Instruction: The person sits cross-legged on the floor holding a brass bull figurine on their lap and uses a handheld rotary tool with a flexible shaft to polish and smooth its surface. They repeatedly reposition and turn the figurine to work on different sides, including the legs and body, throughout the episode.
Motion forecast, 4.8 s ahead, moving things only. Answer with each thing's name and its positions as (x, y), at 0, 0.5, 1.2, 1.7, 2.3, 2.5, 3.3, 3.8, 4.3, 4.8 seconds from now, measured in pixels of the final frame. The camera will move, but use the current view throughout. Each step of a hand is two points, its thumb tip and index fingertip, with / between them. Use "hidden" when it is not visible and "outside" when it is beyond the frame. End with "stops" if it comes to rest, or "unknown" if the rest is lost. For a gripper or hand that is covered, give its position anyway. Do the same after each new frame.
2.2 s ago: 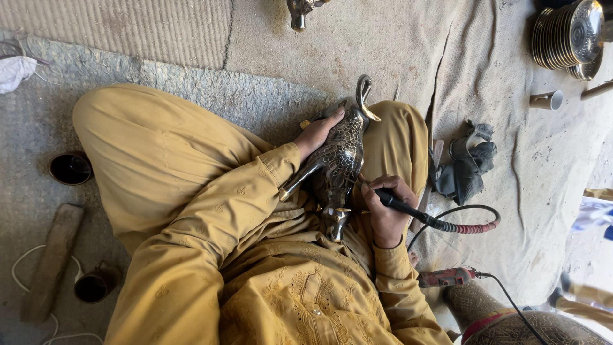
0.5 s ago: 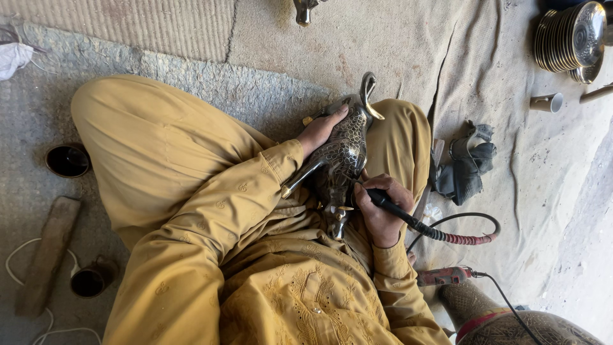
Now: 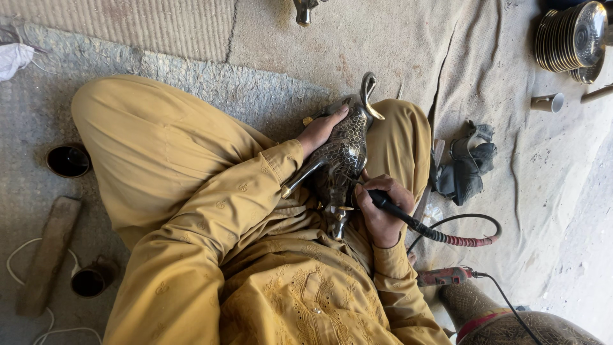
engraved brass bull figurine: (345, 150) (345, 150) (346, 149) (346, 149) (348, 154) (348, 155) (346, 153) (346, 161) (353, 161) (343, 154)
black rotary tool handpiece with flexible shaft: (387, 205) (383, 204) (390, 202) (388, 203) (390, 210) (389, 209) (393, 210) (404, 238) (405, 238) (390, 234)
left hand: (344, 107)/(351, 130) (343, 106)/(351, 128) (344, 105)/(350, 126) (343, 106)/(349, 129) (368, 141)/(356, 144) (367, 140)/(354, 145) (363, 140)/(358, 140) (362, 143)/(355, 136) (346, 154)/(342, 118) (334, 138)/(337, 120)
right hand: (359, 186)/(366, 189) (353, 186)/(360, 187) (363, 183)/(368, 185) (359, 187)/(365, 188) (362, 193)/(370, 195) (362, 192)/(368, 194) (366, 193)/(371, 195) (377, 220)/(386, 221) (381, 220)/(389, 221) (361, 216)/(370, 217)

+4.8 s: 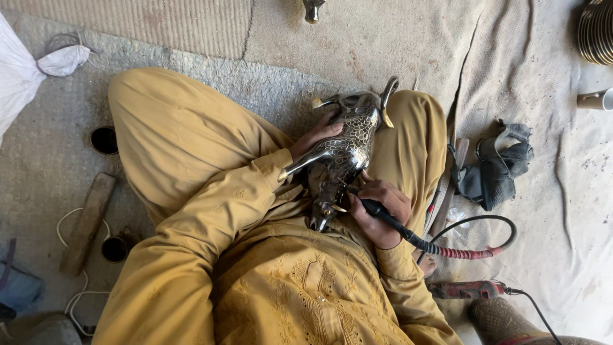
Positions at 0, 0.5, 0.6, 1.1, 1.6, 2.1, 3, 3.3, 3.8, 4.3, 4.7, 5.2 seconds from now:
engraved brass bull figurine: (350, 144) (350, 144) (350, 144) (351, 144) (351, 144) (351, 144) (340, 111) (340, 111) (342, 107) (386, 104) (399, 113) (390, 104)
black rotary tool handpiece with flexible shaft: (381, 213) (377, 208) (377, 208) (377, 209) (379, 211) (380, 210) (422, 170) (413, 158) (424, 162) (524, 171) (525, 173) (477, 185)
left hand: (339, 126)/(346, 111) (337, 125)/(347, 114) (337, 126)/(346, 113) (339, 126)/(348, 113) (339, 126)/(347, 113) (339, 127)/(347, 114) (322, 106)/(321, 91) (309, 111)/(293, 124) (302, 96)/(304, 66) (334, 108)/(350, 42) (353, 128)/(365, 50) (351, 124)/(357, 54)
right hand: (353, 194)/(361, 194) (349, 188)/(358, 191) (349, 189)/(358, 192) (348, 191)/(357, 191) (349, 194)/(359, 195) (350, 193)/(359, 196) (399, 144)/(408, 148) (383, 138)/(393, 139) (400, 144)/(410, 145) (510, 138)/(516, 145) (507, 139)/(511, 148) (459, 141)/(476, 150)

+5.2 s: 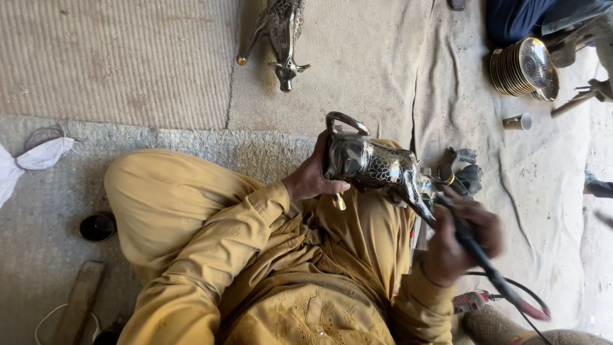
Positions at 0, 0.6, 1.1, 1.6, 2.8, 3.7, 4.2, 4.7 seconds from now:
black rotary tool handpiece with flexible shaft: (466, 238) (383, 200) (383, 197) (380, 197) (385, 207) (383, 211) (387, 217) (383, 209)
left hand: (346, 188)/(339, 126) (347, 195)/(336, 128) (343, 195)/(335, 129) (346, 196)/(339, 129) (347, 196)/(336, 133) (352, 199)/(338, 132) stops
right hand: (444, 202)/(459, 208) (365, 174)/(376, 178) (363, 172)/(374, 174) (359, 174)/(369, 175) (362, 183)/(370, 186) (360, 190)/(369, 192) (364, 194)/(373, 198) (364, 187)/(374, 189)

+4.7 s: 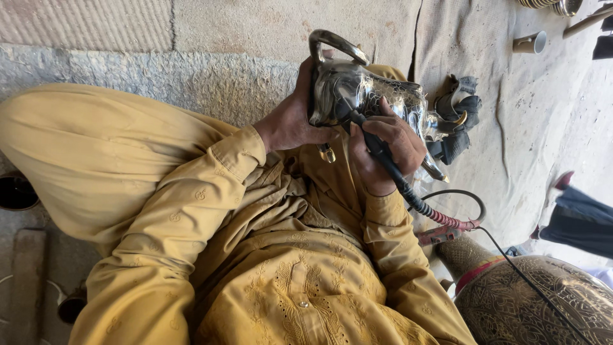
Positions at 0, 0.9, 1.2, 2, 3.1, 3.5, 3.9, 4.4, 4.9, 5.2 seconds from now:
black rotary tool handpiece with flexible shaft: (379, 151) (380, 161) (378, 149) (378, 152) (384, 151) (381, 149) (379, 142) (382, 138) stops
left hand: (340, 142)/(323, 48) (338, 138)/(322, 50) (336, 133)/(323, 46) (337, 130)/(321, 42) (339, 126)/(329, 45) (336, 125)/(323, 49) (335, 126)/(323, 53) (337, 131)/(329, 47) stops
right hand: (356, 123)/(368, 126) (358, 136)/(367, 141) (357, 120)/(367, 125) (354, 124)/(364, 128) (361, 125)/(367, 129) (356, 123)/(367, 122) (353, 114)/(366, 112) (354, 105)/(368, 105) (355, 102)/(368, 102) (359, 102)/(370, 104)

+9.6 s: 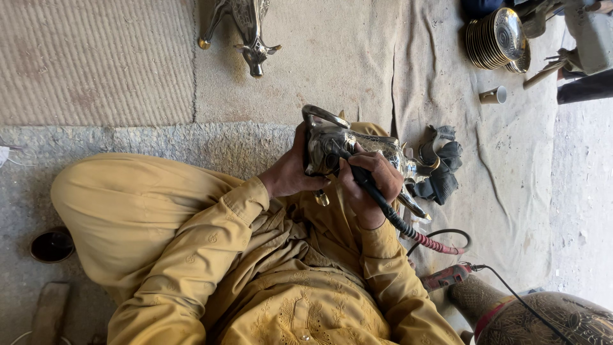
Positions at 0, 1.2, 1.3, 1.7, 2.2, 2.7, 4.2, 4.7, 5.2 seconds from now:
right hand: (343, 159)/(353, 160) (339, 160)/(349, 160) (338, 160)/(348, 161) (340, 163)/(350, 162) (340, 164)/(349, 165) (346, 164)/(354, 165) (348, 166)/(356, 167) (347, 170)/(356, 172) (343, 172)/(352, 175)

